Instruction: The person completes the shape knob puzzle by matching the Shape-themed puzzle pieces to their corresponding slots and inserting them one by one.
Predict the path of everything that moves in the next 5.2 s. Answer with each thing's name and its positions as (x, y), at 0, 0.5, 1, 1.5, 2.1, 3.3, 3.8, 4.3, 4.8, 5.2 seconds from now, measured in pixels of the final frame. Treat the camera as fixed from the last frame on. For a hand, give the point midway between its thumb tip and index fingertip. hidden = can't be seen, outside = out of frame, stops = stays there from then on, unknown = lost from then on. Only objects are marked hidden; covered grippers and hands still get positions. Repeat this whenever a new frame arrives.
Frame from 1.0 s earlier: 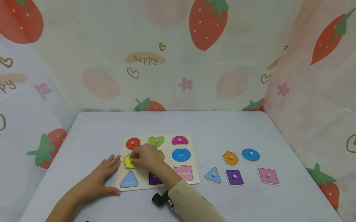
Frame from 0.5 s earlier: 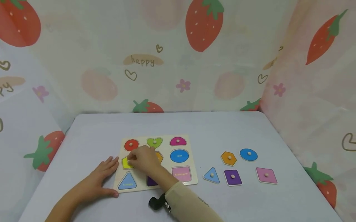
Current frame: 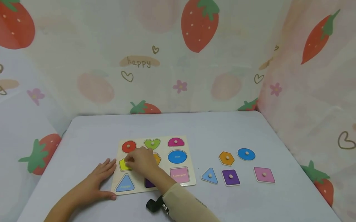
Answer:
right hand: (127, 158) (128, 157) (130, 156) (127, 158) (141, 149) (208, 148) (219, 149) (221, 154) stops

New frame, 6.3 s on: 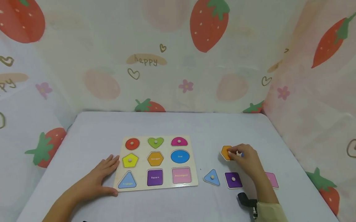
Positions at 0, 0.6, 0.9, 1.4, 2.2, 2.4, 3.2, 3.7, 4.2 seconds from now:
orange hexagon puzzle piece: (228, 153) (208, 144) (192, 144) (165, 146) (155, 155) (155, 156) stops
right hand: (223, 149) (203, 142) (189, 141) (165, 144) (155, 151) (155, 153) (154, 154) (154, 153) (156, 159)

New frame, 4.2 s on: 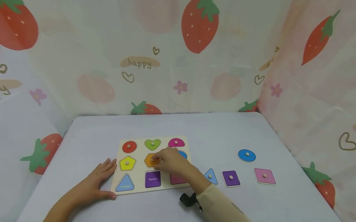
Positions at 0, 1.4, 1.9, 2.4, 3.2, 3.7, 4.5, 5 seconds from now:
blue oval puzzle piece: (247, 155) (247, 155) (247, 155) (246, 155) (246, 155) (246, 154) (223, 142) (201, 137)
right hand: (153, 160) (227, 145) (240, 146) (240, 149) (240, 150) (240, 149) (219, 139) (198, 134)

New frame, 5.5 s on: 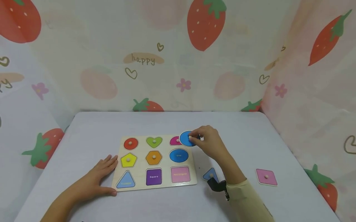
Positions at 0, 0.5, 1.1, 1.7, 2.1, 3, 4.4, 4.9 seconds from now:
blue oval puzzle piece: (189, 138) (183, 146) (178, 154) stops
right hand: (187, 135) (181, 142) (176, 149) (176, 151) (176, 151) (196, 156) (205, 172) (203, 168)

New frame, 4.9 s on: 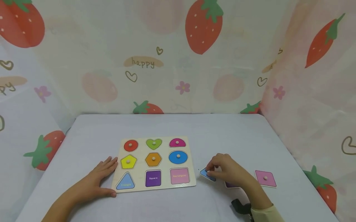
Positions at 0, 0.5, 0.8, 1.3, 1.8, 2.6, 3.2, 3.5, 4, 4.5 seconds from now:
light blue triangle puzzle piece: (208, 173) (188, 169) (168, 168) (144, 171) (125, 181) stops
right hand: (202, 169) (184, 166) (166, 166) (143, 168) (127, 175) (125, 178) (125, 178) (128, 175) (152, 165) (187, 162)

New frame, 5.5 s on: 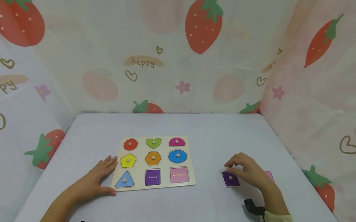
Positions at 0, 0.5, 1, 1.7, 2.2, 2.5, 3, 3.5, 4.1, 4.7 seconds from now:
purple square puzzle piece: (231, 179) (230, 179) (231, 178) (220, 168) (204, 158) (190, 158) (168, 163) (157, 169) (152, 175) (152, 176)
right hand: (222, 165) (224, 170) (223, 173) (214, 164) (199, 155) (186, 154) (165, 159) (155, 165) (150, 170) (150, 172)

